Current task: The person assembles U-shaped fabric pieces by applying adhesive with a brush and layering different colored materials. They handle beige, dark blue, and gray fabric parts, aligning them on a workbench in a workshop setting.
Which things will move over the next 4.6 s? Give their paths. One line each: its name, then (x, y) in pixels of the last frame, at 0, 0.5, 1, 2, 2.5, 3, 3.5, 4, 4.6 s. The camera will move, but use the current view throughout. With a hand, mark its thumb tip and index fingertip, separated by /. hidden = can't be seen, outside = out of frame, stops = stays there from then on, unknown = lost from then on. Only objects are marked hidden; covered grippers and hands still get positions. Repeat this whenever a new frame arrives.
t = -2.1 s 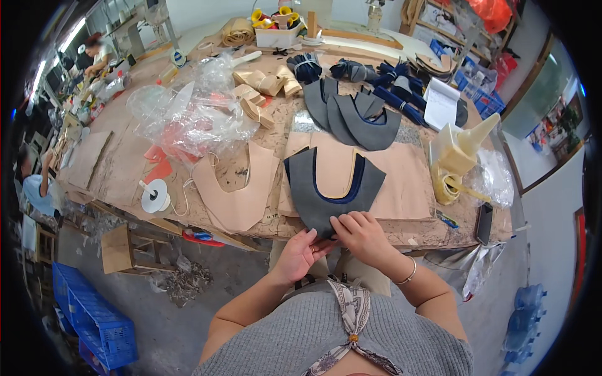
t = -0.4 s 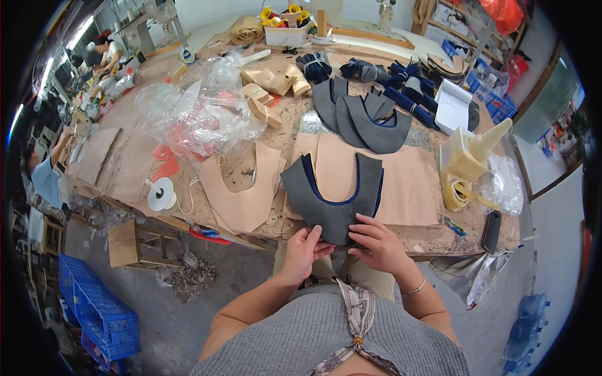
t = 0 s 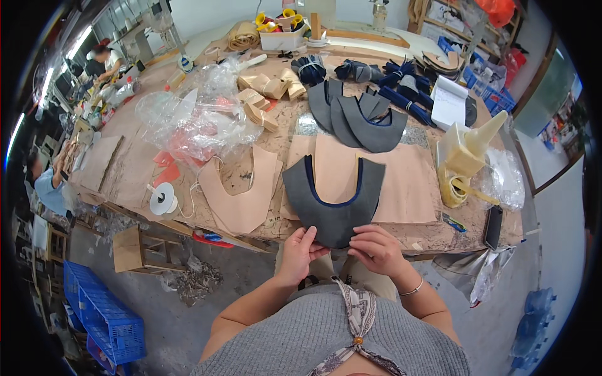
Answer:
gray and navy U-shaped fabric piece: (334, 223) (321, 224) (342, 200) (343, 223) (340, 224) (341, 223) (341, 221) (347, 221) (354, 118)
navy U-shaped fabric piece with pale toe patch: (358, 184) (371, 184) (330, 222) hidden hidden hidden hidden hidden hidden
beige and yellow U-shaped lining: hidden hidden hidden (350, 200) (347, 203) (352, 199) (347, 199) (354, 195) (351, 154)
left hand: (313, 227)/(320, 231) (319, 235)/(324, 235) (321, 237)/(326, 231) (320, 210)/(306, 195) (319, 214)/(300, 192) (318, 214)/(293, 184) (318, 214)/(292, 183) (316, 229)/(331, 209) (320, 155)/(325, 141)
right hand: (352, 250)/(354, 239) (319, 220)/(322, 206) (351, 185)/(354, 176) (369, 198)/(374, 186) (365, 203)/(374, 190) (364, 202)/(374, 189) (364, 201)/(373, 185) (372, 200)/(385, 174) (382, 160)/(381, 152)

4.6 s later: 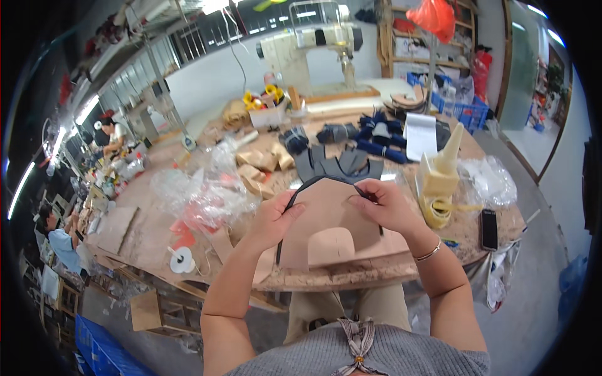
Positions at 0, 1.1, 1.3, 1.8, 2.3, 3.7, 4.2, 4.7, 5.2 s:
gray and navy U-shaped fabric piece: (325, 177) (334, 195) (340, 199) (339, 208) (342, 213) (348, 228) (349, 225) (349, 215) (360, 222)
beige and yellow U-shaped lining: (328, 205) (337, 222) (340, 224) (341, 230) (342, 235) (348, 254) (349, 251) (351, 240) (315, 185)
left hand: (305, 211)/(307, 199) (314, 223)/(318, 201) (318, 228)/(322, 208) (320, 229)/(325, 214) (322, 234)/(327, 219) (343, 240)/(344, 237) (341, 244)/(339, 237) (331, 245)/(340, 247) (324, 229)/(350, 216)
right hand: (353, 204)/(352, 198) (360, 215)/(358, 209) (360, 220)/(359, 211) (359, 227)/(359, 218) (361, 231)/(363, 224) (359, 237)/(360, 230) (359, 238)/(361, 229) (353, 220)/(352, 220) (378, 222)/(370, 207)

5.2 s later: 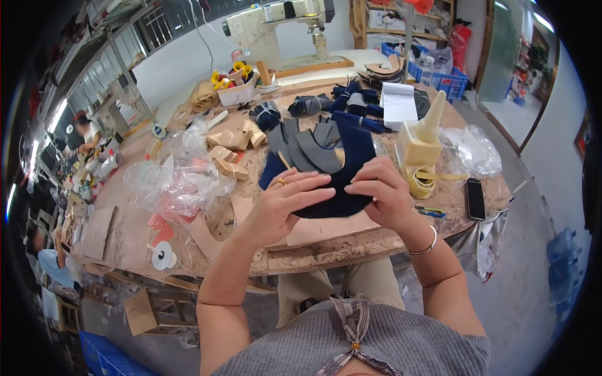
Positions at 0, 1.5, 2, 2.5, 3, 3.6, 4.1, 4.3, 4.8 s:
gray and navy U-shaped fabric piece: (339, 197) (325, 232) (326, 232) (326, 232) (330, 232) (330, 232) (319, 232) stops
beige and yellow U-shaped lining: (285, 162) (321, 216) (322, 218) (322, 218) (325, 217) (325, 215) (319, 166) stops
left hand: (300, 208)/(327, 192) (287, 217)/(278, 197) (283, 219)/(276, 201) (283, 218)/(278, 202) (287, 216)/(281, 204) (307, 226)/(295, 210) (292, 213)/(277, 194) stops
right hand: (357, 196)/(348, 180) (352, 208)/(358, 182) (352, 210)/(360, 184) (351, 212)/(358, 187) (354, 212)/(360, 187) (353, 208)/(358, 183) (307, 216)/(308, 203) stops

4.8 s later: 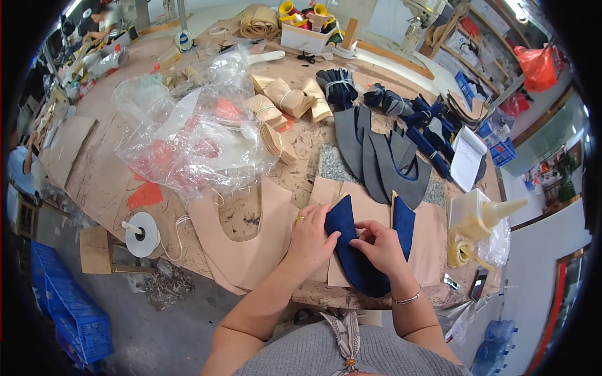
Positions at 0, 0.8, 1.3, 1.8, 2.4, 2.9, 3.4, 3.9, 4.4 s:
gray and navy U-shaped fabric piece: (362, 270) (362, 273) (363, 268) (359, 266) (359, 264) (357, 266) (361, 268) (392, 236) (415, 241)
beige and yellow U-shaped lining: (393, 197) (395, 200) (377, 246) (377, 246) (375, 247) (370, 249) (398, 209) (393, 270) (407, 295)
left hand: (335, 233)/(327, 204) (343, 242)/(350, 224) (357, 264)/(358, 237) (353, 265)/(358, 249) (352, 264)/(357, 248) (350, 264)/(362, 251) (351, 286)/(371, 261) (387, 272)/(378, 262) (408, 295)/(397, 279)
right hand: (353, 242)/(358, 227) (351, 241)/(355, 226) (397, 223)/(405, 209) (400, 218)/(404, 207) (398, 216)/(401, 206) (379, 264)/(377, 256) (373, 292)/(379, 259) (409, 278)/(406, 265) (430, 295)/(418, 279)

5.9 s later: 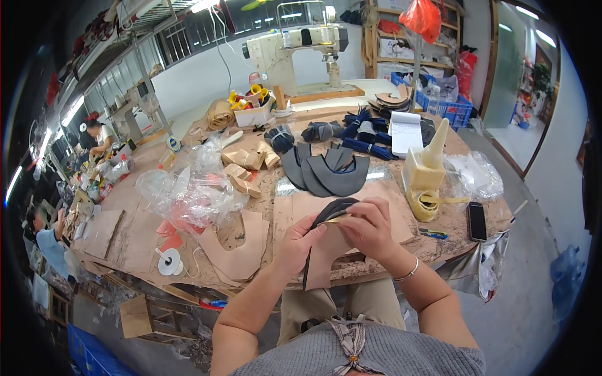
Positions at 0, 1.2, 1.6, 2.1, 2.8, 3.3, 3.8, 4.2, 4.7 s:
gray and navy U-shaped fabric piece: (336, 204) (340, 213) (269, 229) stops
navy U-shaped fabric piece with pale toe patch: (330, 213) (330, 224) (328, 225) (313, 207) (251, 183) (260, 187) (256, 187) (119, 203) (141, 254)
beige and yellow U-shaped lining: (328, 243) (331, 251) (334, 245) (331, 231) (407, 190) (350, 200) (339, 225) (358, 228) (356, 227)
left hand: (322, 228)/(330, 215) (317, 219)/(327, 220) (290, 194)/(287, 188) (302, 196)/(307, 199) (233, 184)/(234, 182) (245, 196)/(243, 192) (236, 188)/(234, 184) (126, 210)/(123, 216) (212, 199)/(198, 189)
right hand: (344, 225)/(344, 220) (346, 237)/(344, 231) (350, 229)/(347, 223) (354, 240)/(349, 233) (428, 170)/(431, 169) (357, 212)/(351, 194) (340, 222)/(341, 217) (377, 226)/(379, 222) (375, 240)/(379, 229)

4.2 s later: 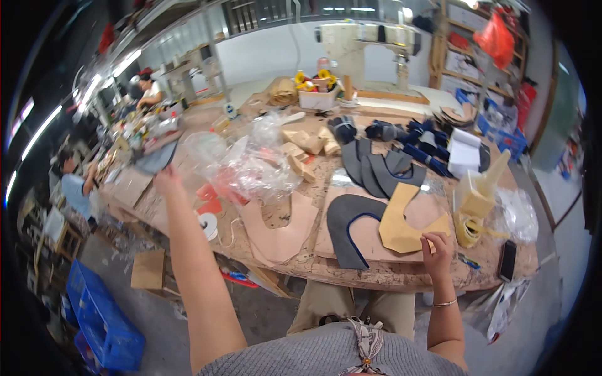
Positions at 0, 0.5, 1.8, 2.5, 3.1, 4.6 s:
gray and navy U-shaped fabric piece: (344, 209) (344, 209) (314, 208) (345, 266) stops
navy U-shaped fabric piece with pale toe patch: (156, 159) (168, 215) stops
beige and yellow U-shaped lining: (402, 236) (400, 234) (423, 246) stops
gray and navy U-shaped fabric piece: (400, 181) (400, 181) (400, 181) (400, 181) (371, 108) (325, 113)
gray and navy U-shaped fabric piece: (372, 180) (372, 180) (372, 180) (372, 180) (372, 180) (359, 158)
left hand: (161, 167)/(157, 172) (262, 174)/(248, 161) (303, 207)/(306, 206) (378, 201)/(390, 194) (361, 109)/(360, 103) (325, 99)/(323, 95)
right hand: (419, 238)/(423, 235) (413, 251)/(421, 241) (424, 263)/(427, 257) (419, 268)/(422, 258) (419, 238)/(421, 226) (376, 166)/(373, 162)

